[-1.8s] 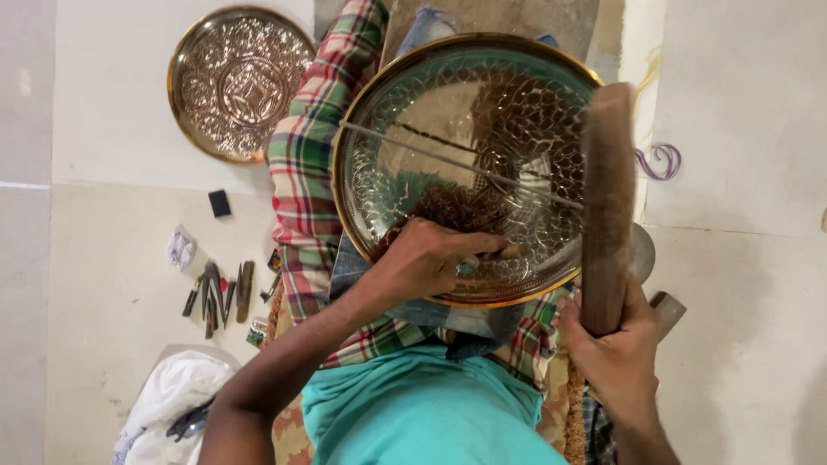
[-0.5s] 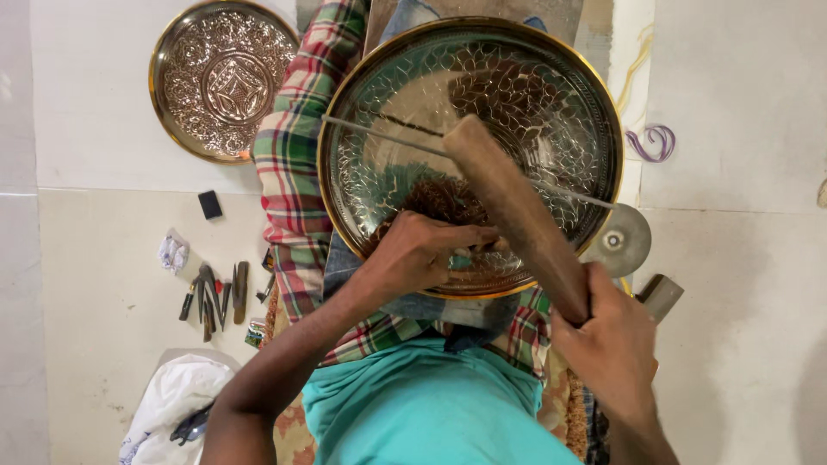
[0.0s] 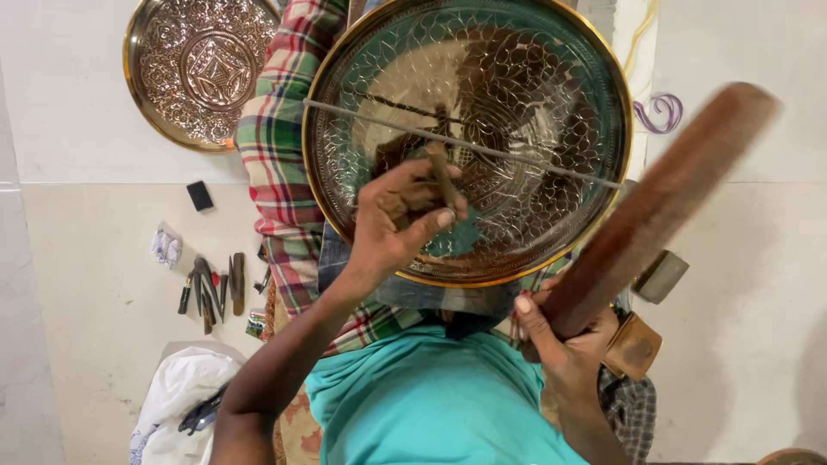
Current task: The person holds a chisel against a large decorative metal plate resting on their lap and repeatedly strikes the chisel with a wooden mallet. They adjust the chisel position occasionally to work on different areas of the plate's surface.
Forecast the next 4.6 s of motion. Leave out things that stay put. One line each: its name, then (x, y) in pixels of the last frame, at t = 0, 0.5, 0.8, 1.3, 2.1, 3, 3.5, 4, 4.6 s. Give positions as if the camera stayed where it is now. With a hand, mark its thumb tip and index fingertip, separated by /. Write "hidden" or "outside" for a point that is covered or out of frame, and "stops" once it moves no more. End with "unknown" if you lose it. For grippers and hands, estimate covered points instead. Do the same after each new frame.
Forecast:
large engraved metal plate with gold rim: (468, 133) (468, 133) (468, 133) (468, 133) (468, 133) (468, 133) (459, 159) (436, 146) (427, 130)
long wooden mallet: (653, 209) (587, 197) (505, 175) (503, 164) (462, 168) (534, 186) (422, 186) (389, 183) (379, 171)
small metal chisel: (443, 178) (471, 200) (470, 218) (474, 232) (456, 238) (469, 201) hidden hidden hidden
left hand: (451, 215)/(455, 174) (441, 218)/(475, 185) (431, 223)/(475, 203) (431, 242)/(472, 219) (428, 235)/(470, 216) (423, 219)/(470, 187) (417, 205)/(434, 193) outside (198, 311)/(210, 305)
right hand: (521, 301)/(539, 293) (523, 307)/(545, 286) (537, 289)/(563, 263) (547, 280)/(565, 241) (557, 288)/(564, 238) (499, 288)/(520, 262) (463, 281)/(483, 254) (437, 269)/(456, 234) (432, 270)/(449, 236)

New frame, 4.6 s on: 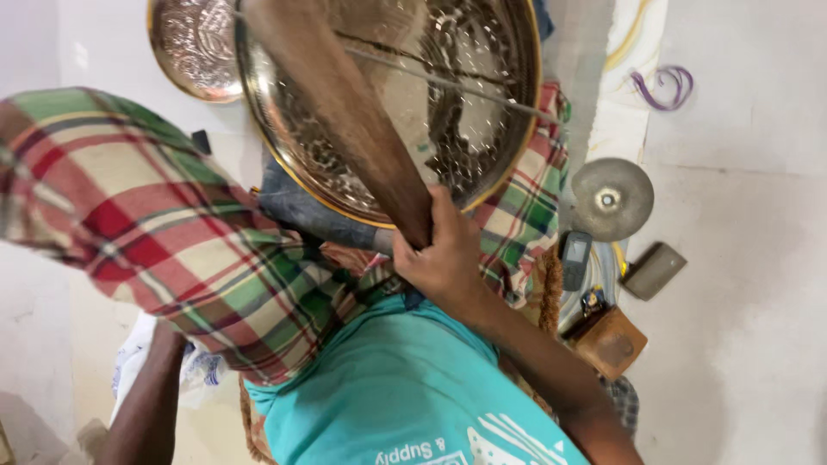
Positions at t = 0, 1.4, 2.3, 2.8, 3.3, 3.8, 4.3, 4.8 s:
large engraved metal plate with gold rim: (392, 71) (477, 92) (438, 85) (435, 87) (430, 80) (418, 82) stops
long wooden mallet: (346, 114) (745, 138) (747, 125) (719, 157) (654, 359) (577, 228) (494, 189) (478, 192)
small metal chisel: hidden (283, 146) (300, 158) (286, 156) (438, 196) (457, 206) (450, 213) (443, 219)
left hand: (198, 252)/(212, 251) (293, 158)/(294, 137) (313, 152)/(309, 143) (293, 152)/(287, 135) (426, 218)/(442, 181) (432, 223)/(456, 199) (423, 218)/(452, 201) (425, 223)/(450, 202)
right hand: (399, 223)/(415, 187) (570, 214)/(611, 199) (621, 186)/(665, 130) (583, 234)/(622, 206) (503, 273)/(531, 268) (505, 289)/(531, 263) (526, 274)/(556, 233) (552, 270)/(568, 249)

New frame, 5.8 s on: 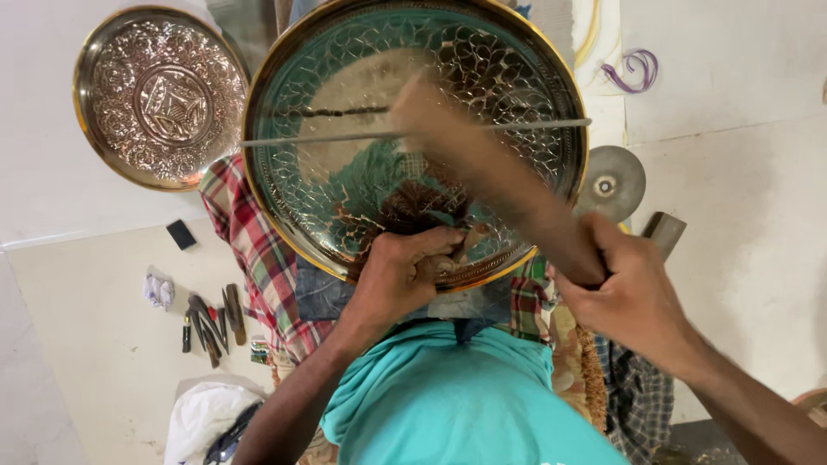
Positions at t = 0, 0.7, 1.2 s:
long wooden mallet: (498, 181) (489, 196) (476, 214)

